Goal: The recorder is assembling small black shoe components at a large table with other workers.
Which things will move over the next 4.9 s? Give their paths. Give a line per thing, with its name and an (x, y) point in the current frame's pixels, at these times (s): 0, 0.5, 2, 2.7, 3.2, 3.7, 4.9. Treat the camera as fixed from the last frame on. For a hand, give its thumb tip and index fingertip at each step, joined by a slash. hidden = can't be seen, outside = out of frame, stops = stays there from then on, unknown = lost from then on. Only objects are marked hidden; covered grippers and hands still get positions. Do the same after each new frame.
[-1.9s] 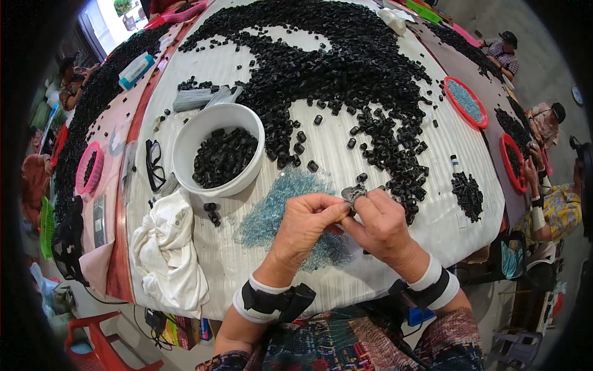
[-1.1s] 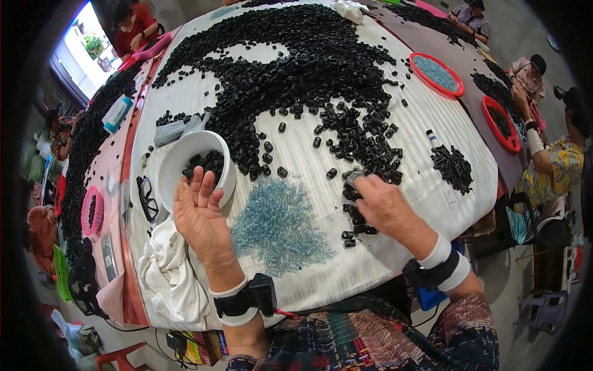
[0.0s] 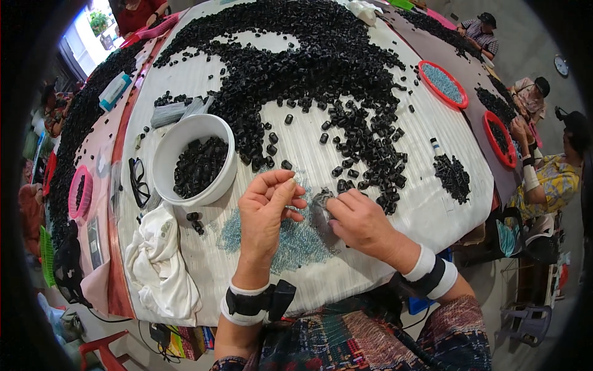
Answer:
small black plastic component: hidden hidden (301, 177) (322, 191) (323, 191) (316, 185) (316, 187)
left hand: (288, 181)/(292, 173) (299, 186)/(301, 181) (294, 182)/(297, 175) (319, 198)/(320, 188) (318, 198)/(319, 188) (314, 193)/(315, 185) (313, 195)/(312, 185)
right hand: (338, 217)/(333, 210) (338, 172)/(338, 162) (337, 217)/(328, 211) (333, 184)/(338, 175) (337, 190)/(341, 190) (369, 186)/(366, 176) (353, 210)/(351, 206)

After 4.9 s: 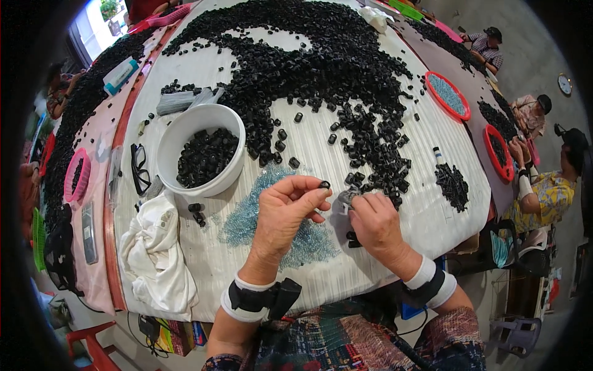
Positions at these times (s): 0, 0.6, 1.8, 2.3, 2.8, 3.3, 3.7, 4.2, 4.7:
small black plastic component: (324, 185) (331, 189) (328, 193) (332, 195) (335, 201) (330, 203) (336, 202) (337, 204) hidden
left hand: (321, 193)/(320, 183) (330, 196)/(327, 189) (324, 197)/(325, 196) (327, 199)/(328, 197) (330, 205)/(330, 203) (329, 201)/(329, 203) (327, 199)/(331, 201) (331, 202)/(332, 204) (204, 152)/(205, 146)
right hand: (356, 211)/(355, 207) (343, 183)/(349, 179) (321, 210)/(336, 194) (335, 206)/(343, 197) (334, 214)/(347, 204) (334, 211)/(344, 208) (335, 210)/(347, 205) (338, 213)/(353, 203) (374, 177)/(383, 176)

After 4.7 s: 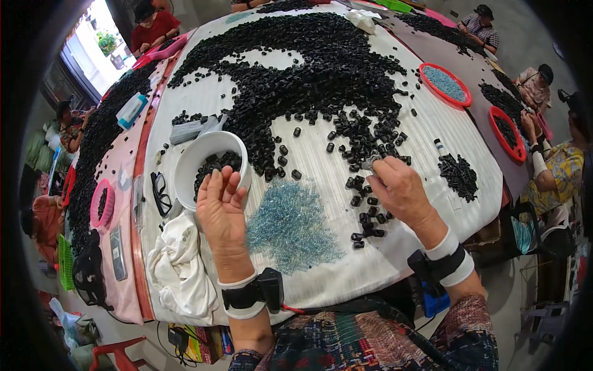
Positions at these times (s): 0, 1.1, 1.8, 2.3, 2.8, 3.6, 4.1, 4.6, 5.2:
small black plastic component: hidden hidden (298, 187) (292, 186) (316, 198) (322, 198) (339, 193) (322, 179) (303, 182)
left hand: (214, 175)/(215, 170) (284, 185)/(288, 180) (300, 191)/(303, 184) (295, 189)/(294, 182) (320, 202)/(321, 196) (322, 203)/(321, 195) (334, 197)/(336, 191) (317, 184)/(319, 176) (300, 188)/(300, 181)
right hand: (373, 179)/(381, 176) (330, 195)/(322, 184) (332, 186)/(327, 172) (319, 180)/(312, 172) (318, 189)/(312, 177) (331, 195)/(329, 185) (358, 197)/(355, 187) (357, 187)/(350, 182) (356, 170)/(354, 168)

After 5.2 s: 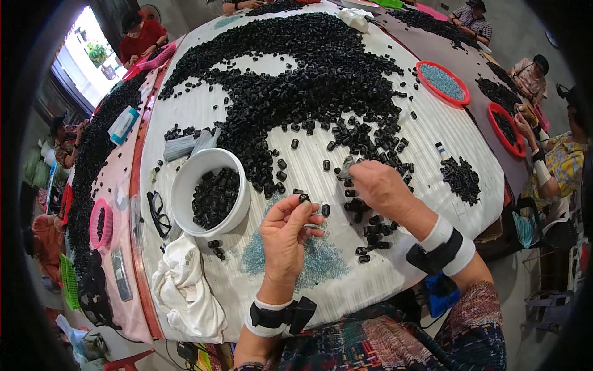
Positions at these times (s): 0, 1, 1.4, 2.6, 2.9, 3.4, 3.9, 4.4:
small black plastic component: (304, 198) (319, 203) (335, 212) (340, 211) (338, 214) (337, 215) (332, 213) (342, 215)
left hand: (301, 205)/(301, 197) (317, 209)/(317, 201) (331, 218)/(335, 210) (337, 221)/(336, 210) (337, 220)/(338, 212) (336, 218)/(337, 216) (329, 218)/(333, 215) (334, 215)/(339, 216)
right hand: (357, 180)/(356, 178) (346, 186)/(344, 176) (349, 215)/(345, 205) (350, 208)/(354, 204) (355, 213)/(350, 207) (352, 217)/(348, 212) (333, 232)/(340, 208) (344, 222)/(352, 213)

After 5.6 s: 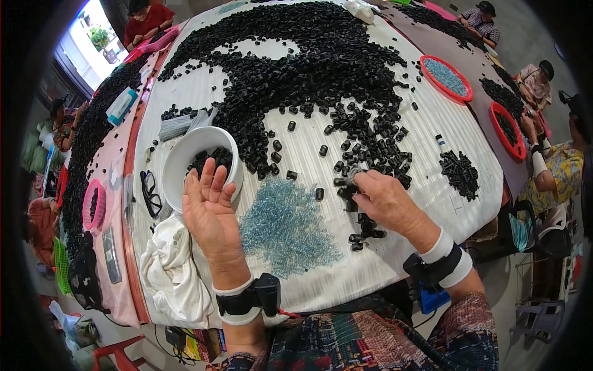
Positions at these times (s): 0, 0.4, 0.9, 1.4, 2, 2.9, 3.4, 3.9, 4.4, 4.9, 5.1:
small black plastic component: hidden hidden (303, 193) (268, 169) (269, 170) (316, 188) (318, 190) (319, 190) (307, 184) stops
left hand: (189, 178)/(195, 167) (236, 172)/(244, 166) (300, 191)/(302, 187) (264, 173)/(266, 165) (264, 176)/(266, 170) (315, 194)/(314, 185) (318, 196)/(319, 185) (317, 195)/(321, 186) (304, 189)/(307, 181) stops
right hand: (360, 195)/(364, 186) (328, 196)/(323, 184) (317, 205)/(307, 185) (323, 212)/(310, 202) (330, 170)/(325, 165) (330, 183)/(328, 176) (327, 183)/(332, 181) (334, 186)/(334, 179) (371, 143)/(370, 137) (372, 162)/(372, 159) (359, 165)/(360, 162)

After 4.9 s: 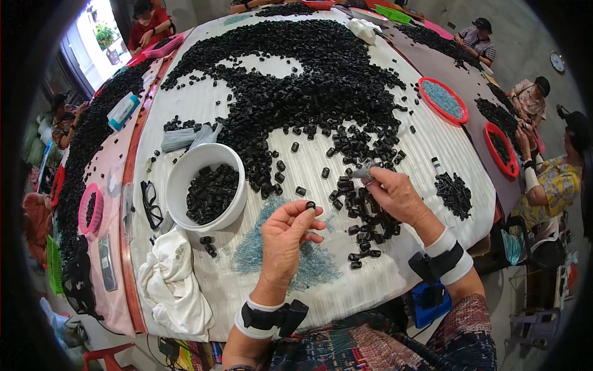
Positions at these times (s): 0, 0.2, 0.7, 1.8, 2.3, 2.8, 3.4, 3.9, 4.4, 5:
small black plastic component: (310, 206) (312, 206) (301, 201) (315, 206) (324, 206) (321, 208) (331, 210) (329, 214) (319, 221) (328, 215)
left hand: (308, 210)/(311, 205) (309, 211)/(312, 205) (297, 207)/(300, 199) (311, 210)/(313, 205) (319, 214)/(322, 208) (318, 214)/(321, 208) (330, 215)/(330, 209) (328, 217)/(331, 216) (313, 220)/(319, 219) (322, 216)/(327, 213)
right hand: (371, 185)/(372, 181) (359, 188)/(360, 185) (384, 176)/(390, 176) (367, 186)/(364, 176) (365, 187)/(365, 184) (335, 208)/(334, 202) (341, 210)/(339, 207) (335, 213)/(339, 215) (321, 235)/(323, 218) (329, 224)/(337, 215)

